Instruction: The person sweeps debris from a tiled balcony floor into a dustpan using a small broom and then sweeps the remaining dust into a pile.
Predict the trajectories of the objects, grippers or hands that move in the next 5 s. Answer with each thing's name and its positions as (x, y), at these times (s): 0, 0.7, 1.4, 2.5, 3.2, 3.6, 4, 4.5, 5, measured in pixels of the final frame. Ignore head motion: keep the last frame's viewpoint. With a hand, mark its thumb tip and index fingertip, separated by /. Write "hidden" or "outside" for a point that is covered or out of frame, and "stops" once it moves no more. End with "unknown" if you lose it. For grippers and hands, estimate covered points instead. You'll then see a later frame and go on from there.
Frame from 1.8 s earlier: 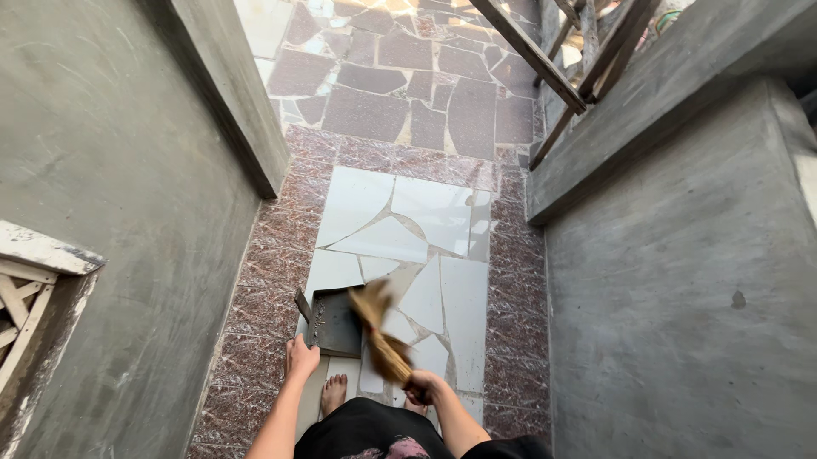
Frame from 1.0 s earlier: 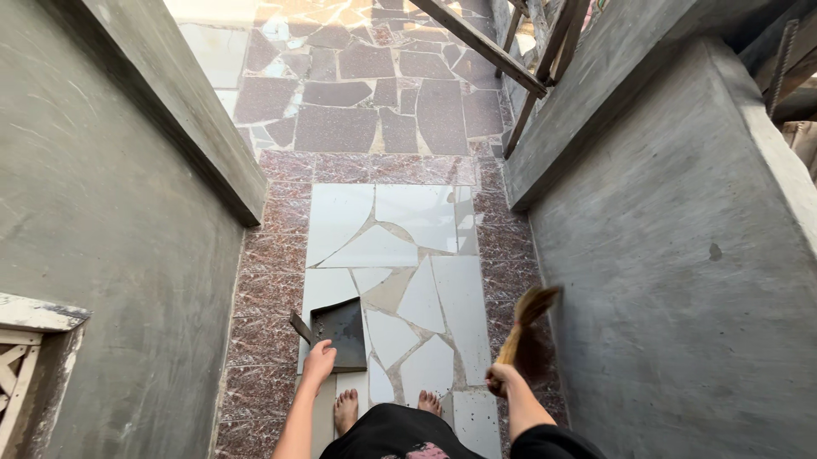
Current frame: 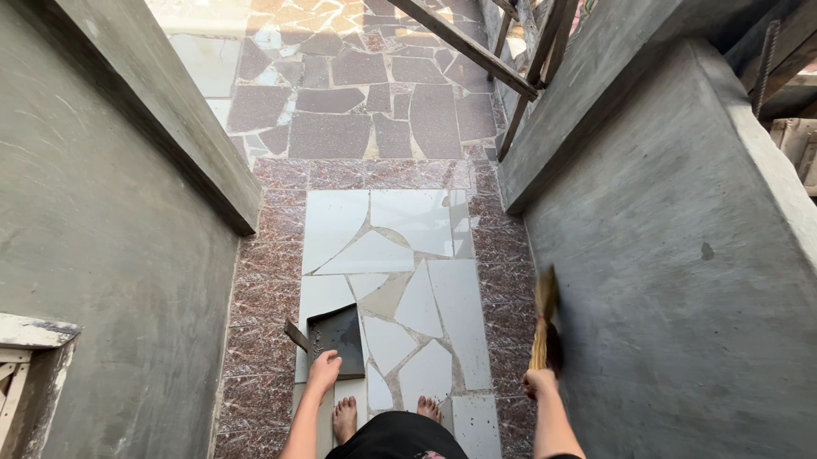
small straw broom: (544, 329) (387, 335) (468, 353) (507, 358) (483, 325) (549, 351) (364, 356) (495, 322) (437, 355)
left hand: (344, 352)/(339, 343) (374, 337)/(372, 329) (319, 371)/(317, 363) (326, 372)/(324, 366) (396, 333)/(394, 327) (398, 343)/(395, 336) (363, 334)/(359, 328) (394, 326)/(386, 313) (380, 349)/(365, 341)
right hand: (520, 378)/(525, 371) (453, 392)/(448, 374) (455, 392)/(459, 393) (493, 389)/(498, 393) (542, 393)/(541, 387) (534, 384)/(542, 385) (395, 391)/(402, 388) (538, 394)/(541, 386) (450, 392)/(451, 390)

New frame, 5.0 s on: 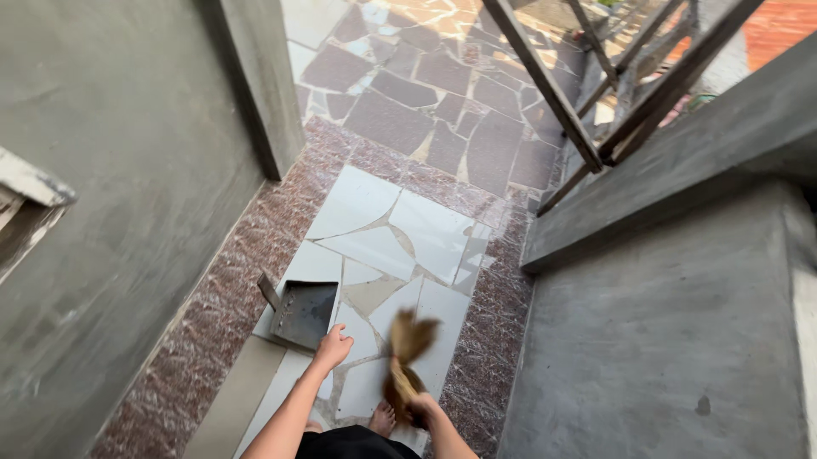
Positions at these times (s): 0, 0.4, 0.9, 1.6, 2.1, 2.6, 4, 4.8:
small straw broom: (403, 363) (342, 320) (490, 376) (386, 297) (531, 285) (442, 257) (384, 131) (362, 194)
left hand: (354, 333)/(345, 318) (334, 354)/(323, 342) (382, 327)/(378, 319) (356, 310)/(355, 305) (361, 302)/(358, 297) (402, 291)/(396, 290) (428, 248)/(422, 253) (477, 237)/(471, 244)
right hand: (399, 404)/(401, 403) (399, 371)/(400, 352) (490, 438)/(496, 427) (448, 356)/(450, 345) (513, 327)/(528, 337) (497, 288)/(494, 288) (440, 145)/(430, 137) (422, 155)/(395, 160)

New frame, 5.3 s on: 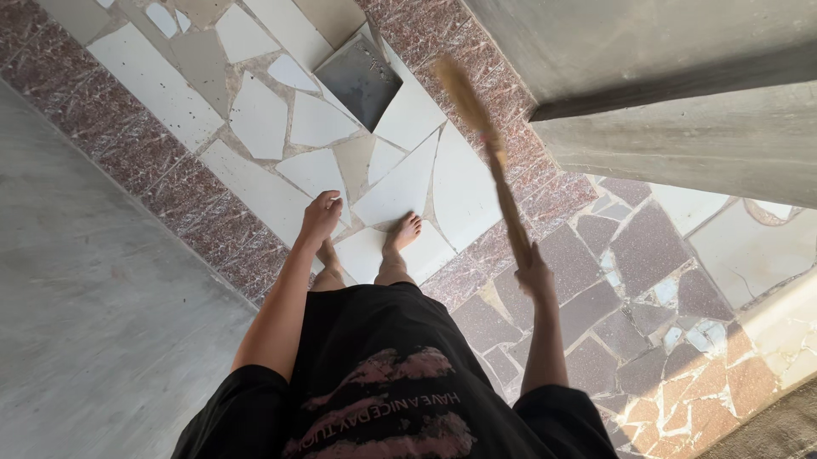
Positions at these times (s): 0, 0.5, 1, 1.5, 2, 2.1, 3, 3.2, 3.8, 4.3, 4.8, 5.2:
small straw broom: (497, 163) (396, 190) (490, 195) (313, 178) (268, 367) (297, 386) (346, 304) (347, 236) (261, 196) (336, 161) (284, 155) (304, 128)
left hand: (339, 200)/(337, 192) (312, 204)/(314, 198) (304, 184)/(311, 183) (262, 214)/(270, 213) (299, 294)/(298, 286) (330, 308)/(327, 301) (371, 294)/(363, 288) (353, 298)/(345, 291) (316, 202)/(307, 190) (279, 218)/(277, 210) (248, 181)/(247, 173) (214, 183)/(215, 179)
right hand: (519, 275)/(532, 241) (419, 262)/(426, 236) (456, 274)/(478, 250) (379, 259)/(383, 227) (391, 326)/(372, 313) (387, 346)/(374, 331) (411, 259)/(400, 251) (409, 226)/(398, 221) (359, 201)/(348, 187) (418, 218)/(419, 203) (328, 190)/(330, 181) (370, 194)/(375, 174)

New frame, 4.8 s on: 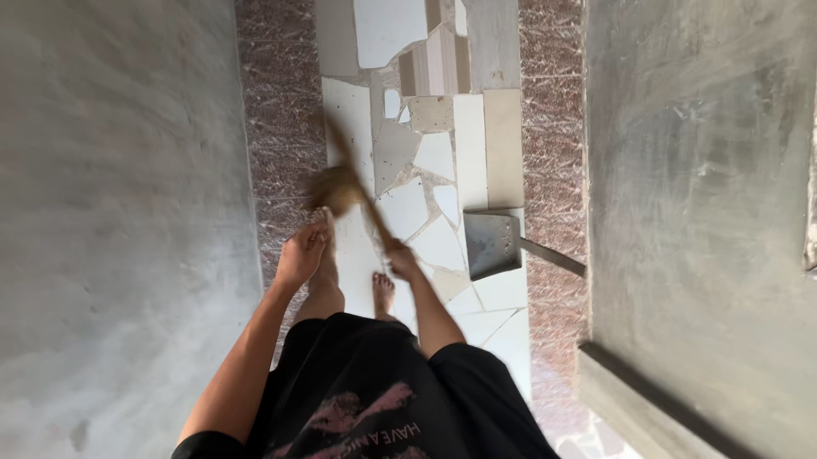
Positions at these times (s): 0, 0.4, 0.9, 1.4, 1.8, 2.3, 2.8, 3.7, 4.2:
small straw broom: (354, 194) (391, 189) (327, 135) (444, 56) outside (540, 84) (496, 204) (512, 210) (523, 235)
left hand: (321, 234)/(322, 222) (281, 210)/(282, 203) (314, 183)/(312, 179) (391, 53)/(393, 50) outside outside (557, 132)/(557, 139) (548, 196)/(545, 203) (570, 225)/(569, 231)
right hand: (383, 249)/(386, 236) (430, 289)/(439, 263) (354, 196)/(358, 191) (429, 175)/(443, 154) (433, 1)/(441, 3) (484, 114)/(482, 121) (435, 161)/(438, 185) (517, 167)/(508, 178) (495, 193)/(481, 199)

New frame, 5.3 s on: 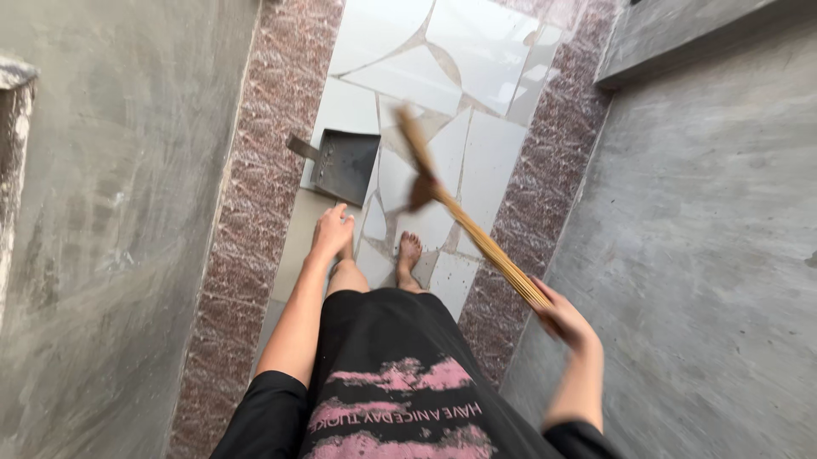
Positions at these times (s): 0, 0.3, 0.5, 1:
small straw broom: (444, 199) (543, 231) (474, 215) (396, 160)
left hand: (351, 216)/(344, 204) (352, 206)/(349, 195) (330, 189)/(325, 179) (325, 141)/(310, 137)
right hand: (531, 306)/(529, 277) (519, 283)/(524, 270) (439, 251)/(445, 250) (438, 282)/(452, 267)

